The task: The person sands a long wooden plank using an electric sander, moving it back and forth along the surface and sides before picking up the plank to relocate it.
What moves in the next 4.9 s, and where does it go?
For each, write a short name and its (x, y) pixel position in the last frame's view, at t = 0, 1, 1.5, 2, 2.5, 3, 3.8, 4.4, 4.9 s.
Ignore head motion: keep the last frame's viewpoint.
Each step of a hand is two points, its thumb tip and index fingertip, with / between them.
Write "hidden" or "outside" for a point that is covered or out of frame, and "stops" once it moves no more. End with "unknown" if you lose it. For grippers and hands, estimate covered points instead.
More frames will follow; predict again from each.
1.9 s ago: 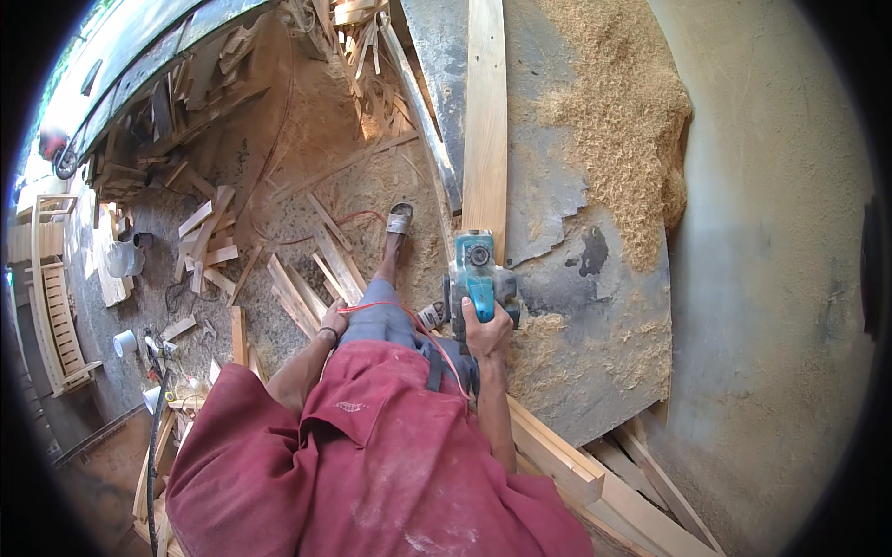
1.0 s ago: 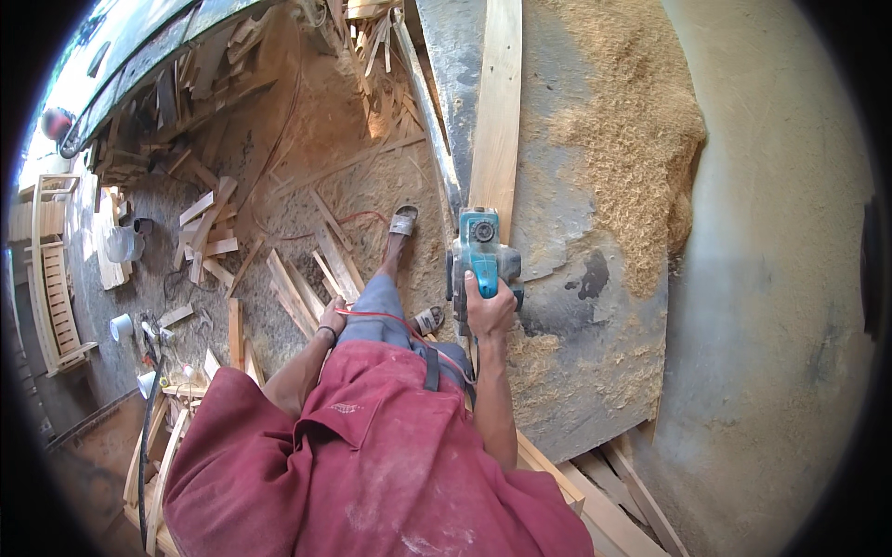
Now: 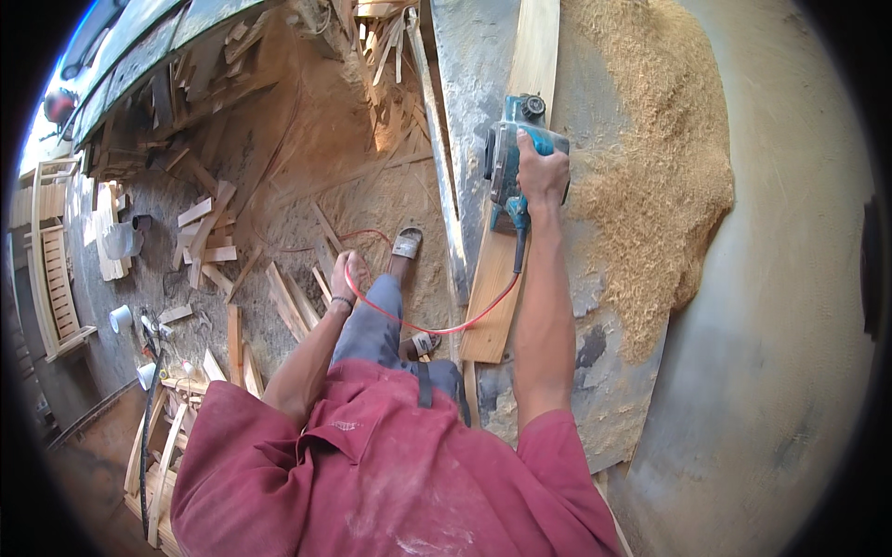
teal electric planer: (521, 153) outside outside (553, 175) (546, 408) (521, 453) (530, 445) (525, 447) (506, 426)
long wooden plank: (531, 86) (531, 86) (531, 86) (531, 86) (531, 86) (508, 129) (514, 153) (520, 142) (514, 162)
red power cord: (432, 331) (503, 94) (507, 66) (471, 169) (428, 363) hidden hidden hidden (463, 459)
left hand: (354, 253)/(355, 255) (430, 52)/(418, 63) (436, 56)/(423, 65) (441, 66)/(426, 65) (377, 292)/(378, 273) (508, 306)/(485, 260) (492, 312)/(477, 277) (512, 271)/(503, 233) (512, 258)/(496, 216)
right hand: (521, 134)/(522, 155) outside outside (601, 161)/(584, 176) (582, 412)/(567, 411) (551, 455)/(539, 454) (557, 445)/(546, 444) (539, 449)/(530, 453) (505, 442)/(499, 447)

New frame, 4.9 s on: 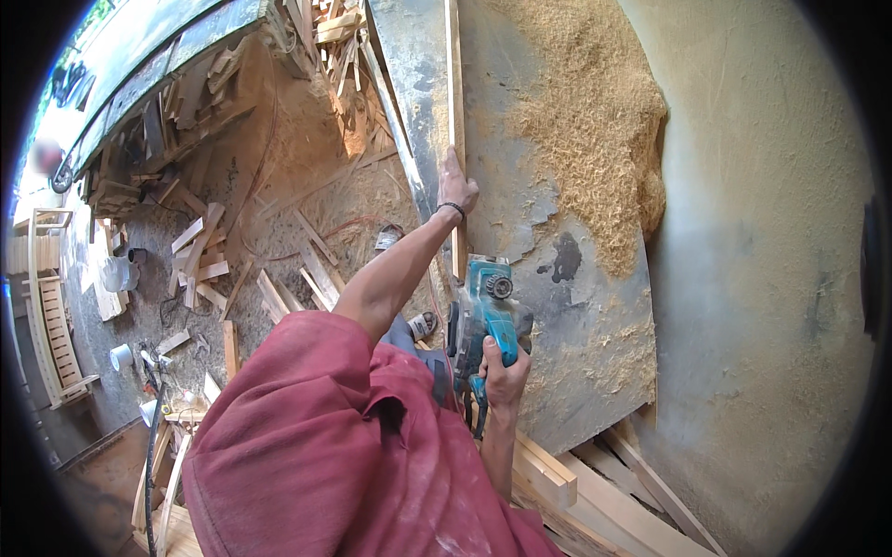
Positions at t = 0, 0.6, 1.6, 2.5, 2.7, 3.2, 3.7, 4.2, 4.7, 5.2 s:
teal electric planer: (488, 320) (479, 305) (468, 174) (459, 57) (457, 38) outside outside outside outside outside
long wooden plank: (454, 104) (457, 113) (477, 103) stops
red power cord: (449, 369) (449, 369) hidden (463, 197) (442, 174) (427, 90) (427, 35) (430, 18) outside (434, 18)
left hand: (468, 180)/(446, 147) (472, 167)/(454, 134) (401, 194)/(404, 184) (440, 270)/(437, 268) (396, 240)/(391, 241) (361, 98)/(361, 104) (379, 59)/(379, 70) (383, 58)/(383, 70) stops
right hand: (490, 337)/(487, 352) (471, 325)/(476, 337) (459, 171)/(464, 189) (464, 29)/(470, 48) (461, 13)/(467, 30) outside outside outside outside outside

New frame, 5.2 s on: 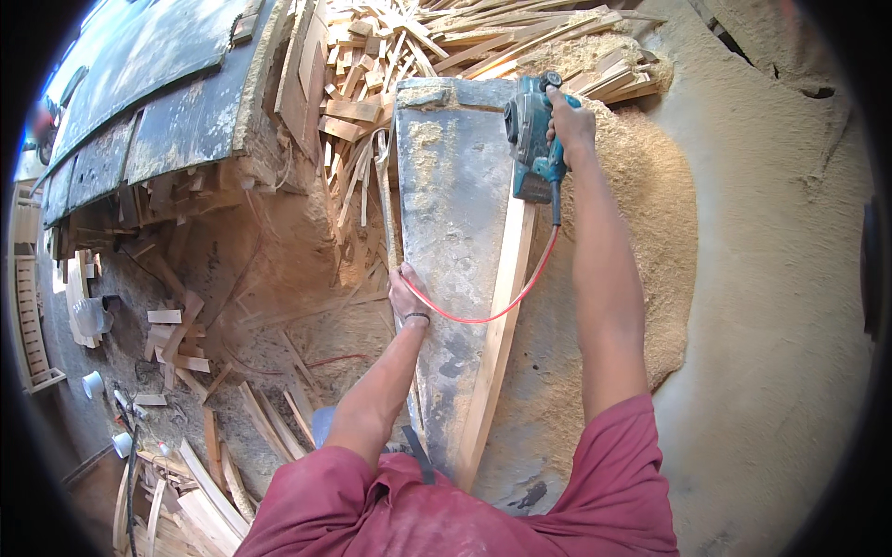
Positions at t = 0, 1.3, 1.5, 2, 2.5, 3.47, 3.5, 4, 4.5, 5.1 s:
teal electric planer: (535, 135) (488, 441) (484, 471) (465, 519) (447, 556) (455, 538) (455, 537) (470, 501) (486, 443) (505, 317)
red power cord: (491, 319) (404, 497) (402, 506) (388, 534) outside (393, 555) (393, 554) (397, 528) (408, 499) (410, 452)
left hand: (405, 264)/(406, 271) (339, 421)/(332, 420) (340, 429)/(334, 428) (328, 461)/(324, 459) (339, 481)/(336, 476) (334, 473)/(332, 469) (334, 473)/(332, 469) (329, 463)/(327, 459) (337, 456)/(334, 451) (335, 450)/(333, 443)
right hand: (549, 92)/(551, 119) (489, 436)/(491, 444) (480, 468)/(486, 468) (460, 519)/(464, 517) outside (447, 545)/(452, 544) (448, 544)/(453, 542) (464, 501)/(467, 501) (487, 427)/(485, 443) (521, 277)/(524, 304)

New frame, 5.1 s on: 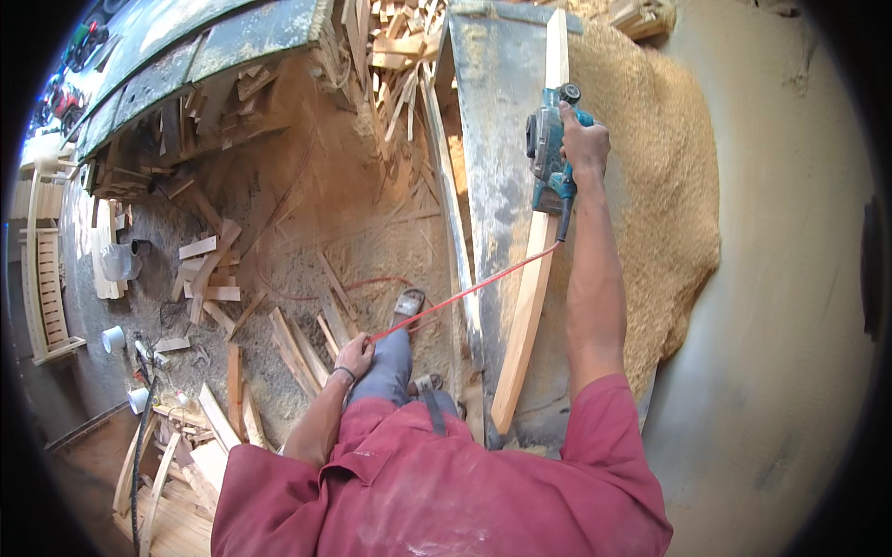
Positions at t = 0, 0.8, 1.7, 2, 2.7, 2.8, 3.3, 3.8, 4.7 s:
teal electric planer: (555, 146) (567, 411) (534, 499) (529, 487) (511, 457) (501, 453) (500, 443) (502, 427) (517, 388)
long wooden plank: (544, 223) (544, 223) (516, 245) (516, 237) (508, 216) stops
red power cord: (467, 291) (452, 430) hidden hidden (491, 489) (491, 489) (491, 489) (491, 489) (510, 480)
left hand: (372, 345)/(369, 340) (427, 302)/(422, 288) (482, 393)/(453, 358) (470, 421)/(458, 379) (446, 395)/(447, 353) (419, 383)/(415, 354) (358, 415)/(348, 406) (364, 402)/(356, 394) (458, 455)/(479, 438)
right hand: (564, 105)/(570, 136) (602, 399)/(585, 405) (556, 494)/(542, 500) (546, 486)/(533, 494) (510, 468)/(502, 473) (497, 466)/(494, 466) (494, 456)/(493, 453) (499, 445)/(499, 442) (513, 398)/(510, 398)

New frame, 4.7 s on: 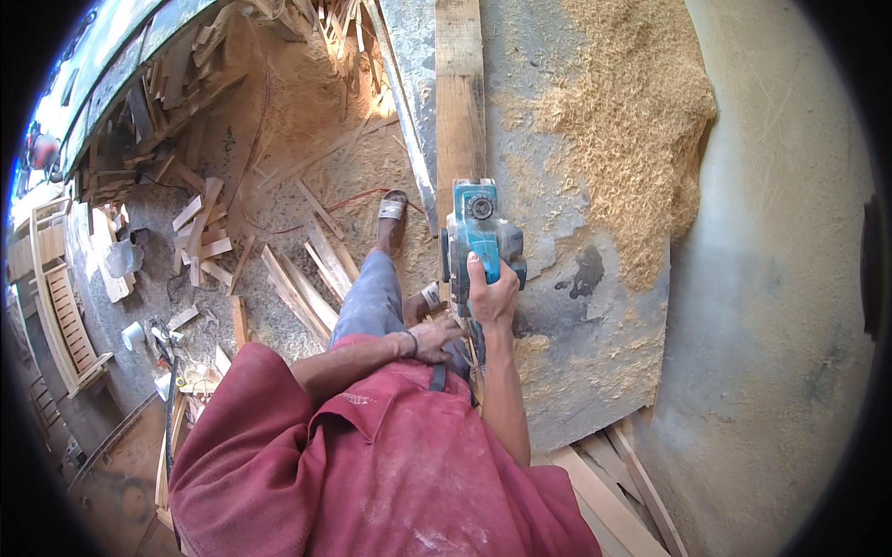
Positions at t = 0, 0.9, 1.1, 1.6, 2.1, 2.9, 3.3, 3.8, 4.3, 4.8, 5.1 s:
teal electric planer: (479, 244) (475, 128) (475, 105) (472, 48) outside outside outside outside (505, 62) (478, 300) (460, 319)
red power cord: (467, 355) (435, 254) (419, 226) (397, 147) (409, 41) outside outside outside (406, 114) (404, 358) (394, 358)
left hand: (445, 356)/(468, 333) (405, 287)/(403, 285) (381, 261)/(378, 260) (327, 166)/(327, 172) outside (401, 1)/(385, 0) outside outside (368, 55)/(367, 61) (346, 328)/(345, 328) (345, 305)/(349, 308)
right hand: (473, 254)/(476, 261) (474, 108)/(473, 128) (474, 84)/(473, 107) (473, 22)/(477, 48) outside outside outside outside (546, 36)/(534, 60) (480, 311)/(482, 328) (450, 340)/(459, 341)

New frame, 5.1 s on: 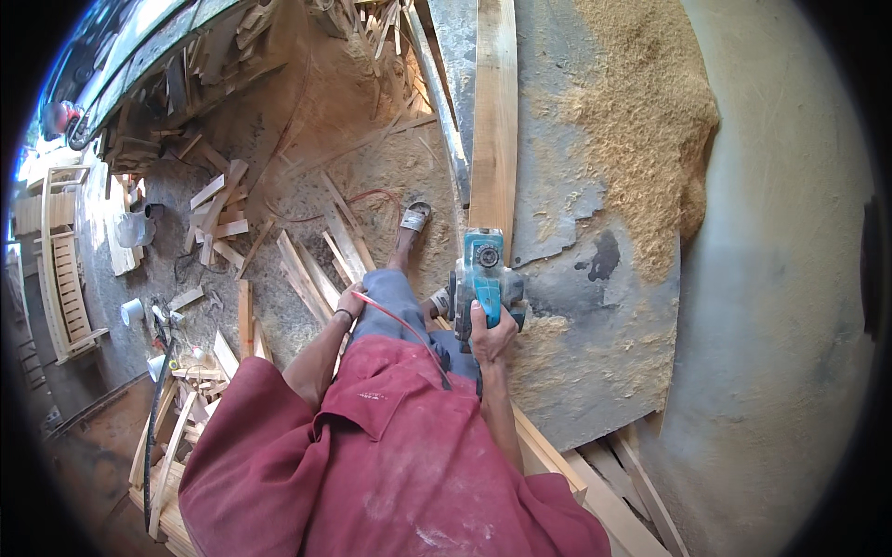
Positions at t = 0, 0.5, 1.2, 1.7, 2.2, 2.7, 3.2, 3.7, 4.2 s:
teal electric planer: (485, 283) (484, 276) (488, 242) (489, 175) (490, 128) (490, 71) (490, 20) outside outside
red power cord: (411, 329) (405, 329) (410, 338) (422, 320) (428, 292) (431, 251) (435, 164) (451, 106) (470, 84)
left hand: (360, 288)/(364, 292) (357, 298)/(359, 301) (353, 289)/(355, 296) (353, 288)/(356, 293) (356, 279)/(357, 285) (362, 213)/(365, 221) (402, 53)/(408, 63) (424, 24)/(429, 39) (425, 29)/(431, 44)
right hand: (475, 301)/(481, 309) (475, 289)/(480, 297) (480, 251)/(486, 261) (486, 165)/(489, 184) (487, 109)/(492, 128) (491, 52)/(496, 75) (490, 3)/(496, 25) outside outside

